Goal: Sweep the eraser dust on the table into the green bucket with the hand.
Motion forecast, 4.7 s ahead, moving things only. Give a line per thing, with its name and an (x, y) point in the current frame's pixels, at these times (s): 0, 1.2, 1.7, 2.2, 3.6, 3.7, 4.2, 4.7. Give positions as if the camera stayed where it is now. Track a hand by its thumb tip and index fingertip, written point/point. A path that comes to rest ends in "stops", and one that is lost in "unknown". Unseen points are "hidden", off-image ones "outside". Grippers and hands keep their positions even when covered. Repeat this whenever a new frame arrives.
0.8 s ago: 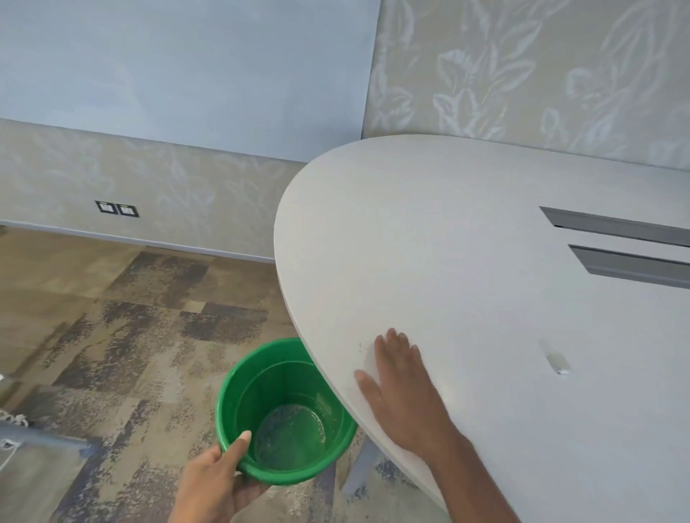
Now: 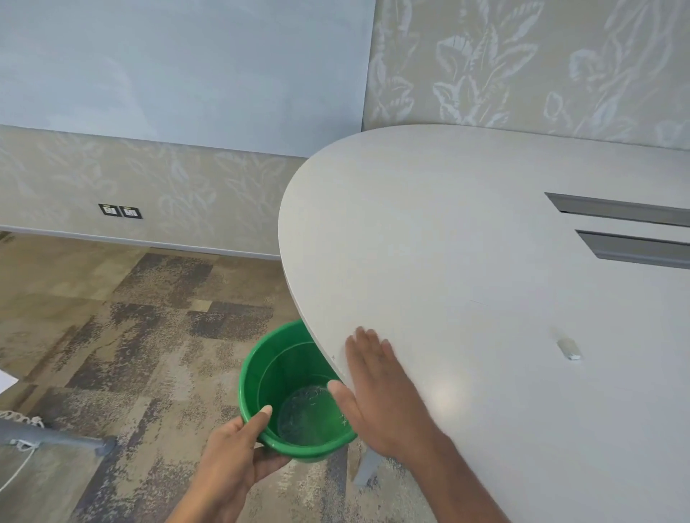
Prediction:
green plastic bucket: (301, 391) (290, 383) (286, 383) (271, 380) (262, 348) (256, 346) (240, 339) (229, 338)
left hand: (273, 414)/(280, 425) (262, 406)/(266, 418) (261, 407)/(264, 420) (255, 403)/(262, 416) (238, 368)/(248, 371) (235, 365)/(247, 369) (209, 357)/(223, 363) (194, 360)/(201, 365)
right hand: (333, 379)/(348, 333) (309, 387)/(331, 338) (297, 379)/(316, 327) (267, 396)/(281, 337) (272, 348)/(293, 306) (248, 365)/(265, 316) (230, 350)/(253, 306) (263, 353)/(287, 318)

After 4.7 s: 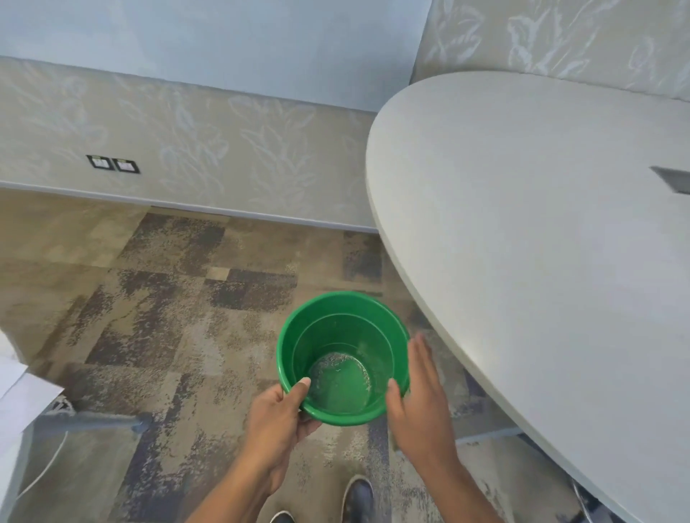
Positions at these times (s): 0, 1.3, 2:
green plastic bucket: (344, 357) (327, 354) (321, 351)
left hand: (305, 385)/(313, 390) (307, 371)/(306, 362) (299, 361)/(297, 354)
right hand: (390, 377)/(415, 333) (345, 373)/(346, 370) (335, 352)/(341, 349)

